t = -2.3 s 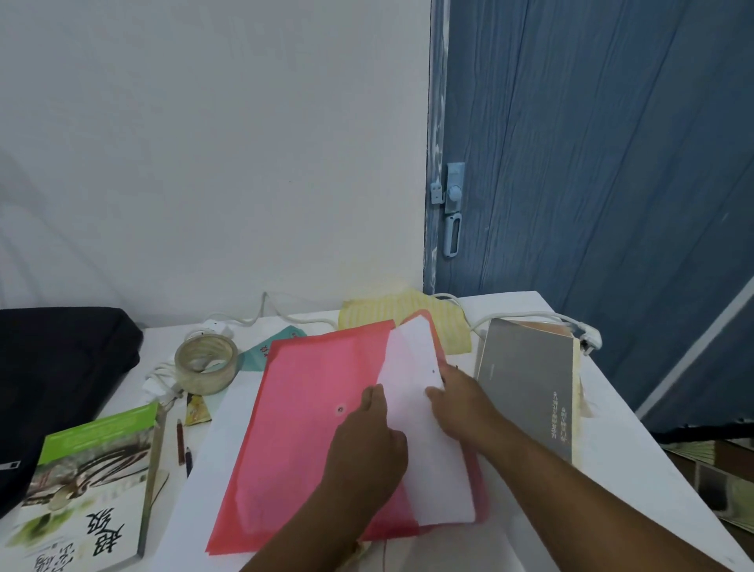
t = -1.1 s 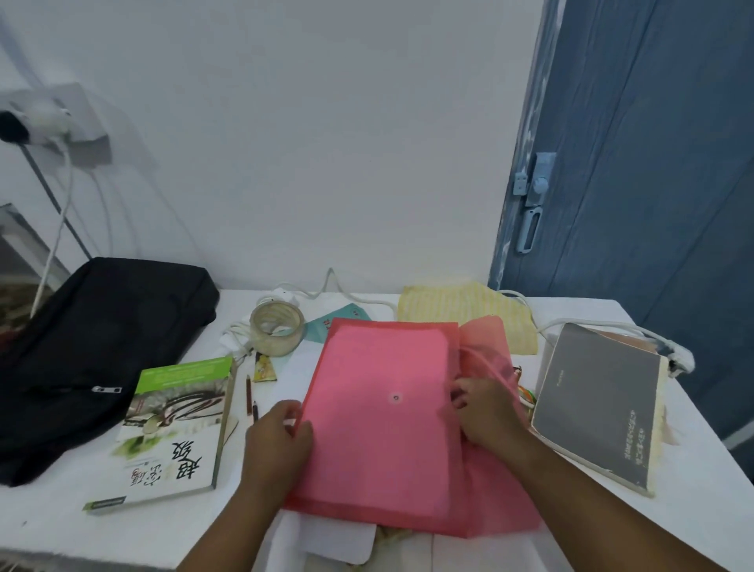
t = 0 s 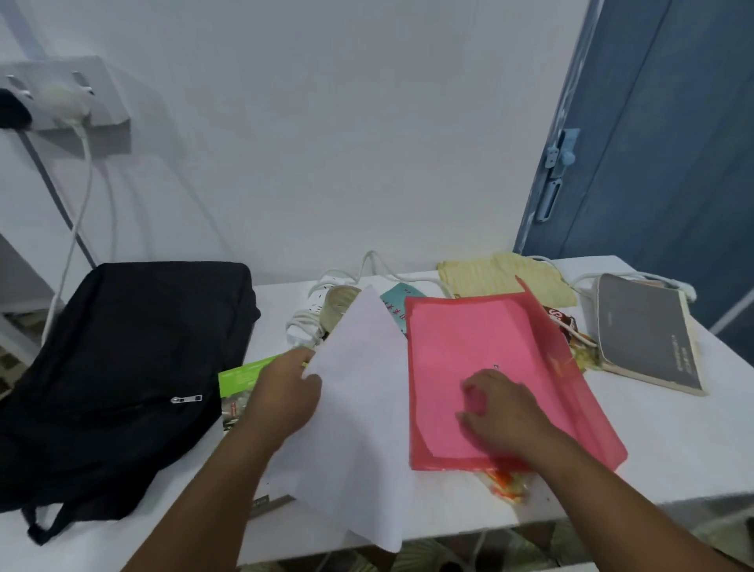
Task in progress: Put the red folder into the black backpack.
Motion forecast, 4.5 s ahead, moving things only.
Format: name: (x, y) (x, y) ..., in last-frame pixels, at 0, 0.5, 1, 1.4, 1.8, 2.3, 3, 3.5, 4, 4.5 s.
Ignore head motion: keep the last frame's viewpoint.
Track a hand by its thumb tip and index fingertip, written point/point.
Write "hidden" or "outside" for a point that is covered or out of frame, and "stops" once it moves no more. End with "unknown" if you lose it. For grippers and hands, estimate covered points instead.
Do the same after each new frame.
red plastic folder: (495, 381) (502, 399) (502, 399) (529, 374) (553, 373) (574, 364) (570, 366) (570, 365) (565, 369) (576, 375)
white paper sheet: (348, 413) (319, 352) (512, 334) (652, 306) (695, 313) (705, 303) (661, 335) (644, 362) (622, 361) (620, 370)
left hand: (309, 375)/(324, 370) (262, 361)/(268, 345) (412, 379)/(426, 362) (565, 382)/(521, 357) (573, 377)/(536, 374) (550, 360)/(538, 356) (554, 357)/(544, 355) (573, 359)/(550, 346) (564, 363)/(548, 358) (575, 362)/(550, 359)
right hand: (456, 411)/(461, 388) (384, 359)/(378, 359) (565, 334)/(556, 329) (640, 361)/(643, 336) (662, 365)/(684, 341) (664, 352)/(679, 321) (662, 366)/(647, 346) (656, 383)/(629, 378) (621, 376)/(597, 361) (595, 392)/(573, 383)

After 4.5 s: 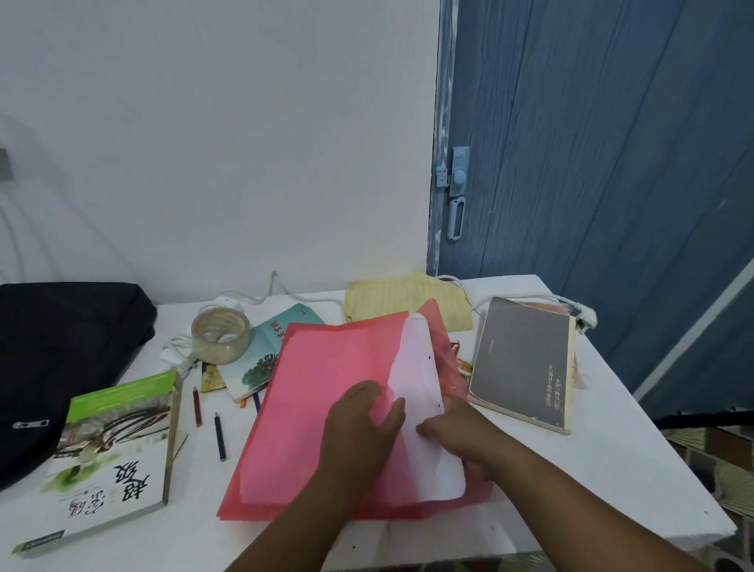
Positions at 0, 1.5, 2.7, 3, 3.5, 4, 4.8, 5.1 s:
red plastic folder: (348, 419) (307, 430) (307, 424) (311, 425) (310, 426) (318, 414) stops
left hand: (401, 398)/(387, 393) (246, 436)/(251, 426) (262, 434)/(261, 423) (272, 435)/(280, 423) (344, 430)/(350, 410) (340, 430)/(344, 428) (319, 406)/(304, 421) (326, 406)/(319, 410)
right hand: (426, 431)/(405, 420) (331, 455)/(353, 433) (371, 396)/(364, 390) (362, 428)/(366, 425) (362, 440)/(354, 447) (359, 429)/(368, 426) (357, 415)/(355, 415) (348, 412)/(355, 412)

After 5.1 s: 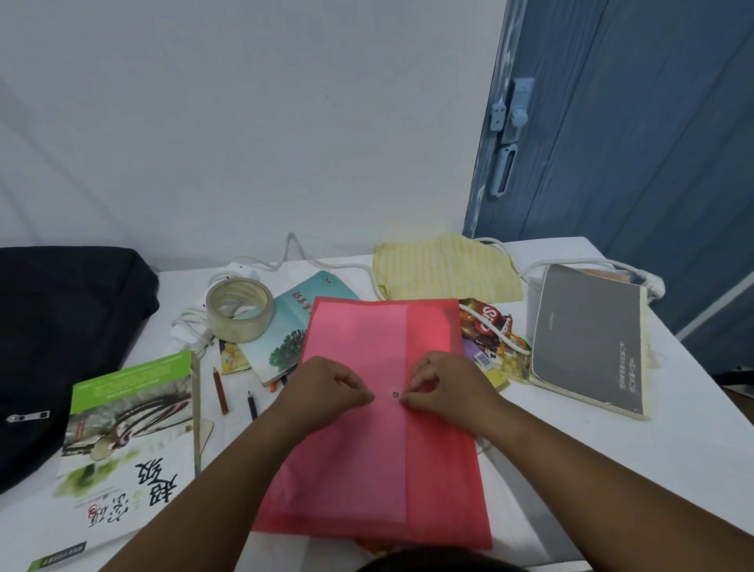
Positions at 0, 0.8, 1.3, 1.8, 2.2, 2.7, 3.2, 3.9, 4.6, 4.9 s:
left hand: (374, 393)/(366, 397) (381, 367)/(372, 377) (422, 375)/(402, 379) (429, 381)/(419, 387) (415, 403)/(417, 413) (364, 389)/(361, 404) (381, 387)/(363, 395) (394, 411)/(394, 415) (414, 365)/(417, 365) (429, 374)/(421, 377)
right hand: (398, 398)/(405, 397) (397, 400)/(407, 394) (444, 368)/(440, 353) (444, 365)/(444, 349) (447, 364)/(444, 348) (444, 364)/(442, 350) (446, 363)/(443, 350) (441, 364)/(440, 348) (447, 364)/(444, 347) (447, 360)/(445, 344)

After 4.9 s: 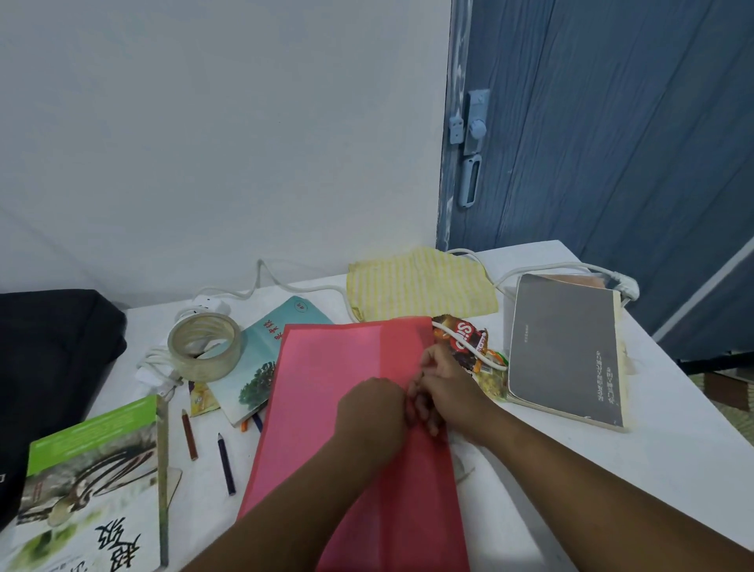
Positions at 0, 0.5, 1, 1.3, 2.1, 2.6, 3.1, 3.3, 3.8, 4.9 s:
red plastic folder: (357, 440) (356, 444) (358, 442) (356, 442) (355, 442) (356, 442) (355, 446) (355, 447) (358, 445) (270, 388)
left hand: (404, 400)/(398, 403) (370, 464)/(374, 468) (341, 400)/(338, 408) (358, 452)/(348, 464) (339, 430)/(331, 441) (372, 394)/(378, 395) (382, 427)/(379, 433) (377, 404)/(374, 406) (359, 433)/(361, 440) (194, 446)/(181, 393)
right hand: (422, 384)/(419, 367) (423, 386)/(419, 367) (424, 386)/(419, 368) (422, 385)/(418, 368) (423, 385)/(419, 368) (424, 389)/(419, 370) (416, 394)/(407, 382) (415, 410)/(402, 398) (411, 420)/(397, 407) (355, 384)/(354, 371)

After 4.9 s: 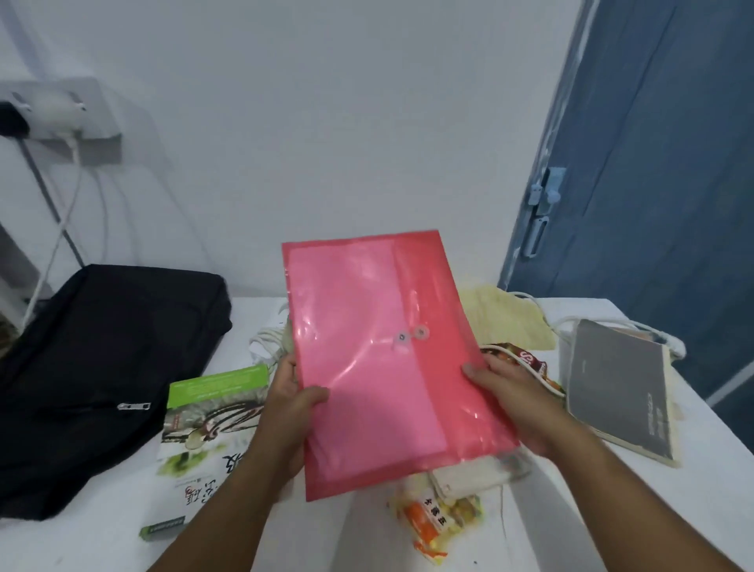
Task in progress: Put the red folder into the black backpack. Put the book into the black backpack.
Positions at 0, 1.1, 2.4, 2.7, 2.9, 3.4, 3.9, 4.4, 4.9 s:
red plastic folder: (391, 363) (143, 367) (48, 453) outside outside outside outside outside outside
black backpack: (100, 377) (158, 372) (211, 384) (204, 381) (204, 378) (211, 363) (214, 358) (207, 350) (208, 374)
left hand: (326, 398)/(323, 355) outside (48, 425)/(95, 348) (54, 404)/(94, 351) (28, 415)/(95, 354) (19, 413)/(86, 355) (25, 373)/(74, 351) (1, 332)/(47, 306) outside/(46, 315)
right hand: (461, 370)/(455, 363) (173, 415)/(191, 395) (68, 515)/(126, 485) outside/(78, 543) unknown

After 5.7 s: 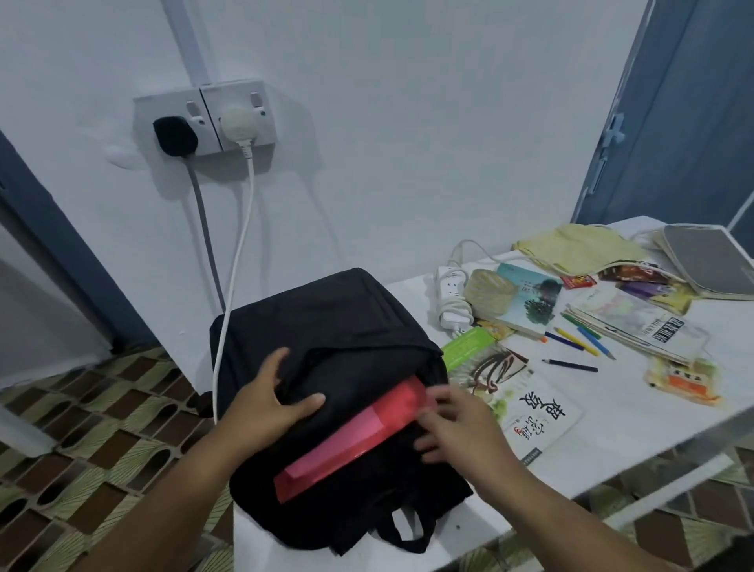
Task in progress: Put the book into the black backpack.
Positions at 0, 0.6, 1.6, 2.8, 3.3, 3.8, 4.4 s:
red plastic folder: (351, 439) (350, 438) hidden hidden hidden hidden (440, 383)
black backpack: (336, 395) (313, 396) (385, 376) (323, 408) (317, 417) (328, 416) (357, 423)
green and white book: (512, 395) (512, 395) (512, 395) (512, 395) (512, 395) (512, 395) (541, 365)
left hand: (323, 395)/(297, 353) (327, 461)/(307, 455) (280, 444)/(261, 426) (200, 463)/(179, 415) (374, 432)/(337, 386) (482, 394)/(425, 363) (401, 400)/(389, 389)
right hand: (424, 416)/(426, 401) (406, 403)/(412, 388) (454, 328)/(457, 297) (401, 330)/(411, 297) (422, 365)/(429, 326) (491, 365)/(501, 338) (557, 356)/(535, 345)

